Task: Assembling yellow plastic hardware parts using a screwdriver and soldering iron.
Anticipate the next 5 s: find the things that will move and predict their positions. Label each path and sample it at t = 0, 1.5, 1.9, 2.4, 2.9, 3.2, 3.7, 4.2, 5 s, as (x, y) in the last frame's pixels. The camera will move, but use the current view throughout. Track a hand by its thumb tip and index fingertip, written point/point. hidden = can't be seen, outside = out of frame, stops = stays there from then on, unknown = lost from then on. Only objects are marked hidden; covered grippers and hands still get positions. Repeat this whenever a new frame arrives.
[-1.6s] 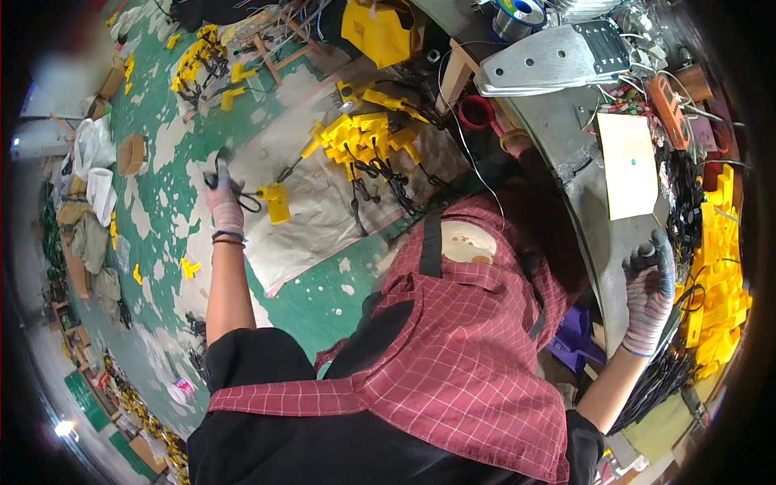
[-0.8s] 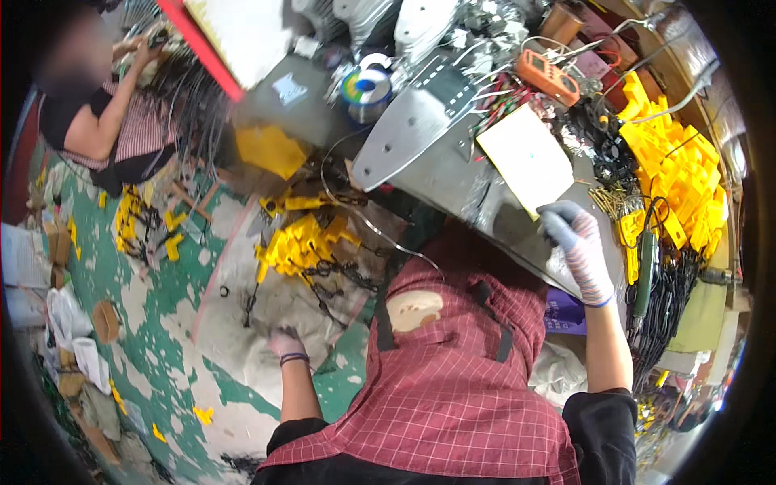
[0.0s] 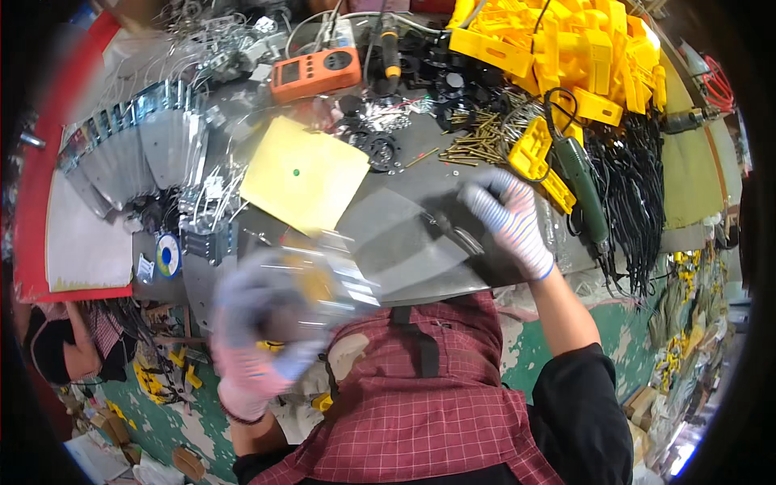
metal heating plate with white wires: (309, 285) (389, 265) (380, 264) (383, 263) (378, 265) (382, 262) (385, 253) stops
yellow plastic handle shell: hidden hidden hidden hidden (652, 68) (646, 78) (405, 199) (372, 190) (379, 229)
left hand: (310, 324)/(277, 279) (417, 288)/(417, 230) (413, 284)/(405, 224) (415, 292)/(406, 235) (418, 289)/(403, 236) (417, 284)/(407, 232) (371, 274)/(374, 225) (365, 247)/(336, 214) (351, 282)/(332, 253)
right hand: (466, 194)/(463, 190) (427, 286)/(433, 262) (421, 282)/(423, 258) (442, 286)/(432, 263) (616, 80)/(628, 69) (633, 87)/(637, 83) (461, 250)/(452, 229) (475, 169)/(478, 163) (424, 241)/(434, 212)

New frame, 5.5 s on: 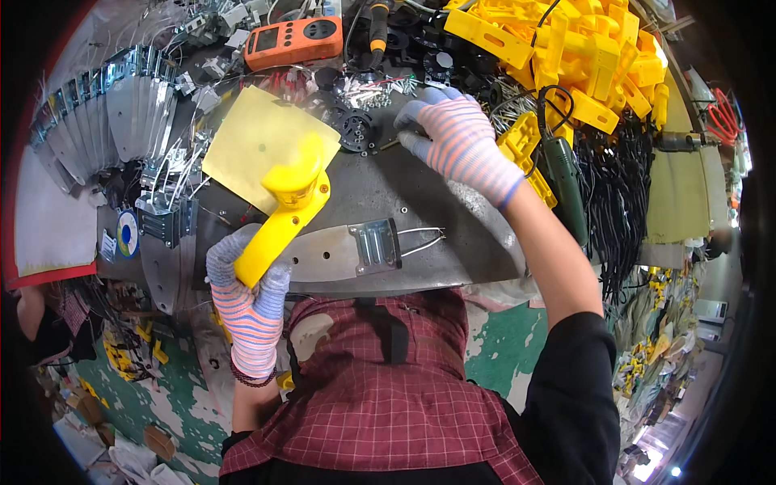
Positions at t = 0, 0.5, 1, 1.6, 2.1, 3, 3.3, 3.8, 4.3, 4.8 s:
yellow plastic handle shell: (291, 206) (353, 196) (382, 189) (406, 188) (448, 237) (412, 226) stops
green electric screwdriver: (565, 188) (565, 188) (565, 188) (565, 188) (565, 188) (565, 188) (559, 183) (561, 245) (544, 233) (546, 230)
long brass screw: (389, 144) (373, 216) (401, 209) (406, 187) (404, 231) hidden hidden hidden hidden hidden
left hand: (283, 264)/(248, 236) (338, 250)/(304, 221) (362, 258)/(328, 214) (369, 230)/(337, 189) (402, 283)/(385, 205) (393, 271)/(386, 217) (389, 272)/(386, 218) (390, 270)/(386, 217) (389, 272)/(386, 218) (393, 276)/(390, 219)
right hand: (408, 138)/(410, 124) (403, 225)/(408, 207) (426, 226)/(431, 216) (447, 216)/(483, 156) (463, 270)/(468, 229) (506, 240)/(517, 221) (557, 216)/(574, 164) (615, 224)/(595, 197) (598, 214)/(579, 194) (604, 216)/(585, 192)

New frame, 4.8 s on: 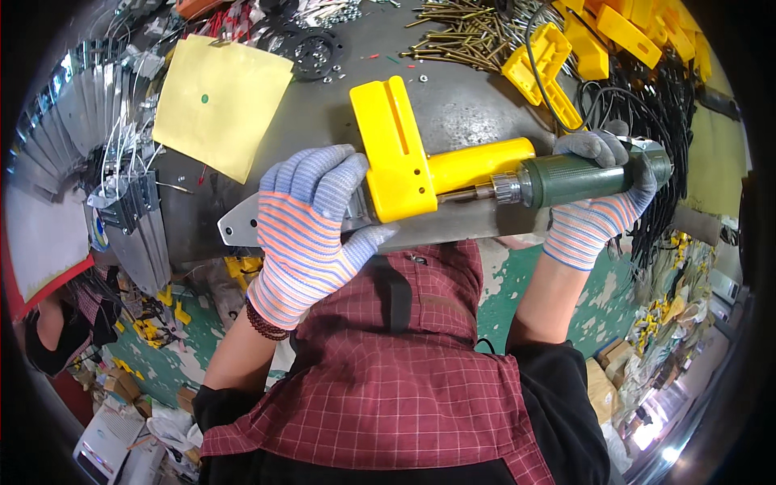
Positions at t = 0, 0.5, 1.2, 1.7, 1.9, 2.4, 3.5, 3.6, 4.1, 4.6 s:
metal heating plate with white wires: (299, 216) (290, 217) (286, 219) (297, 207) (300, 206) (302, 206) (280, 222) (280, 222) (283, 257) (256, 204)
yellow plastic handle shell: (404, 167) (405, 171) (401, 171) (396, 174) (393, 175) (394, 174) (399, 176) (399, 176) (434, 195) (384, 184)
green electric screwdriver: (580, 177) (577, 182) (574, 183) (582, 173) (577, 155) (561, 143) (658, 167) (662, 153) (587, 88) (587, 88)
left hand: (379, 230)/(363, 160) (387, 234)/(357, 162) (392, 233)/(352, 157) (368, 215)/(336, 152) (351, 196)/(341, 152) (355, 196)/(347, 158) (303, 222)/(275, 180) (330, 245)/(298, 199) (302, 270)/(300, 229) (369, 213)/(359, 178)
right hand: (653, 172)/(630, 134) (652, 176)/(630, 131) (653, 181)/(633, 135) (656, 170)/(631, 120) (647, 145)/(620, 98) (623, 123)/(601, 96) (703, 143)/(674, 107) (669, 143)/(652, 116) (532, 198)/(536, 156) (402, 171)/(410, 150)

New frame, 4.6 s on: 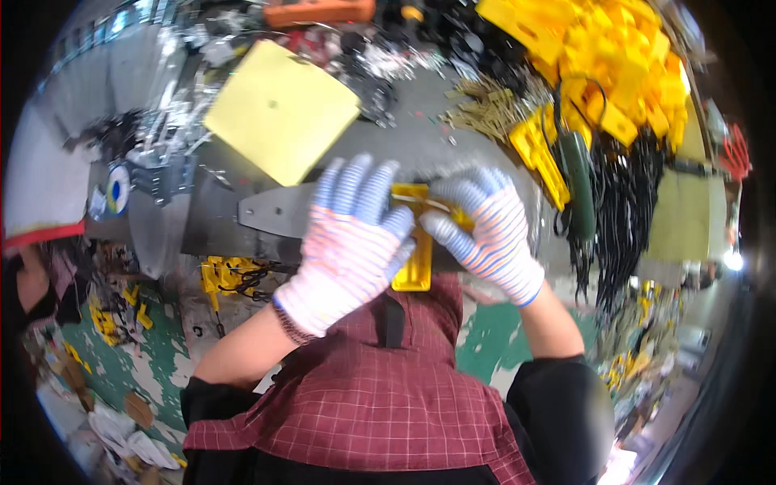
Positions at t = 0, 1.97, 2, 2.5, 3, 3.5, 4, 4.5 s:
metal heating plate with white wires: (309, 212) (340, 221) stops
yellow paper sheet with green dot: (280, 109) (189, 6) (189, 8) (203, 36) stops
green indicator light with thin wires: hidden hidden hidden hidden hidden (347, 186) (431, 173) (456, 231)
left hand: (401, 242)/(402, 212) (350, 206)/(339, 189) (348, 209)/(336, 192) (296, 106)/(285, 92) (273, 117)/(265, 112) (336, 207)/(331, 191) (369, 152)/(374, 120) (324, 42)/(307, 43)
right hand: (436, 213)/(444, 198) outside outside (378, 156)/(376, 152) (434, 205)/(430, 194) (376, 206)/(356, 173) (442, 199)/(438, 184) (467, 249)/(458, 228)

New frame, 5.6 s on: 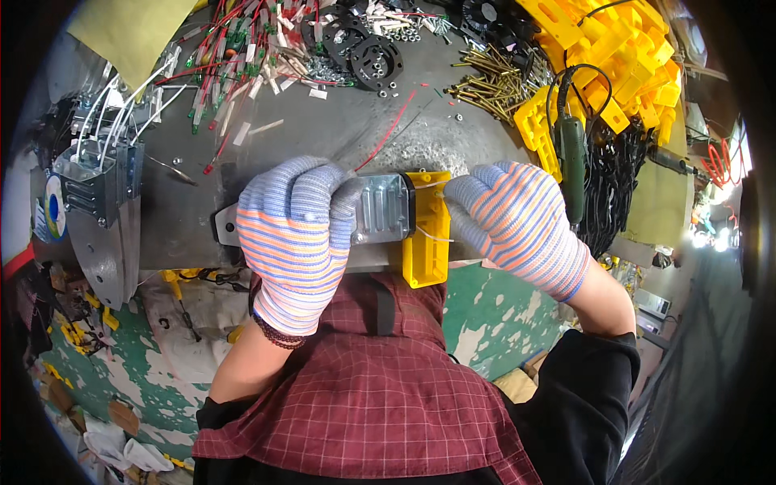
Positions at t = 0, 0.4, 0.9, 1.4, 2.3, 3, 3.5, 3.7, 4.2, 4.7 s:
metal heating plate with white wires: (327, 215) (325, 213) (318, 215) (315, 215) (314, 214) (310, 215) (314, 222) (295, 226) (289, 217) (315, 220)
yellow plastic handle shell: (428, 216) (428, 216) (428, 216) (428, 216) (428, 216) (424, 221) (416, 222) (427, 227) (425, 221) (442, 225)
green indicator light with thin wires: hidden hidden (468, 187) (468, 187) (466, 184) (469, 173) (461, 167) (467, 185) (439, 205) (449, 199)
indicator light with red and black wires: (378, 145) (379, 144) (435, 296) (456, 208) (455, 211) (474, 226) (474, 226) (474, 226) (439, 214) (445, 213)
left hand: (353, 186)/(338, 173) (355, 183)/(339, 172) (436, 313)/(430, 291) (391, 253)/(370, 174) (390, 249)/(374, 175) (384, 251)/(363, 177) (377, 254)/(354, 180) (407, 266)/(407, 225) (392, 216)/(399, 181) (447, 222)/(448, 207)
right hand: (463, 213)/(472, 203) (445, 202)/(458, 194) (462, 321)/(447, 301) (467, 221)/(471, 208) (460, 215)/(475, 173) (445, 220)/(453, 208) (430, 197)/(447, 193) (515, 181)/(518, 148) (462, 230)/(472, 204) (491, 221)/(480, 226)

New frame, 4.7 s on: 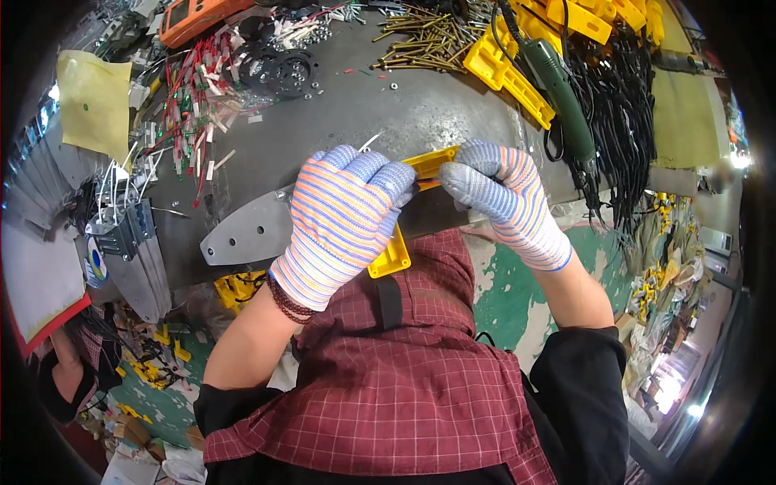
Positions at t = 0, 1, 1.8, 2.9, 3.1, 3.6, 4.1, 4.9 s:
metal heating plate with white wires: (276, 224) (262, 227) (265, 227) (248, 241) stops
yellow plastic handle shell: (394, 200) (383, 206) (381, 203) (372, 218) stops
green indicator light with thin wires: (393, 172) (406, 154) (406, 154) (384, 163) (369, 164) (363, 160) (361, 175) (393, 158)
indicator light with red and black wires: (402, 187) (413, 182) (398, 207) hidden hidden hidden hidden hidden
left hand: (404, 195)/(400, 180) (362, 195)/(370, 179) (366, 213)/(370, 196) (336, 176)/(334, 168) (337, 177)/(334, 167) (336, 184)/(336, 173) (346, 186)/(343, 174) (368, 194)/(364, 175)
right hand: (445, 181)/(442, 190) (408, 203)/(410, 181) (416, 190)/(424, 175) (375, 190)/(374, 182) (362, 189)/(362, 183) (352, 198)/(353, 195) (385, 206)/(370, 172) (410, 192)/(395, 168)

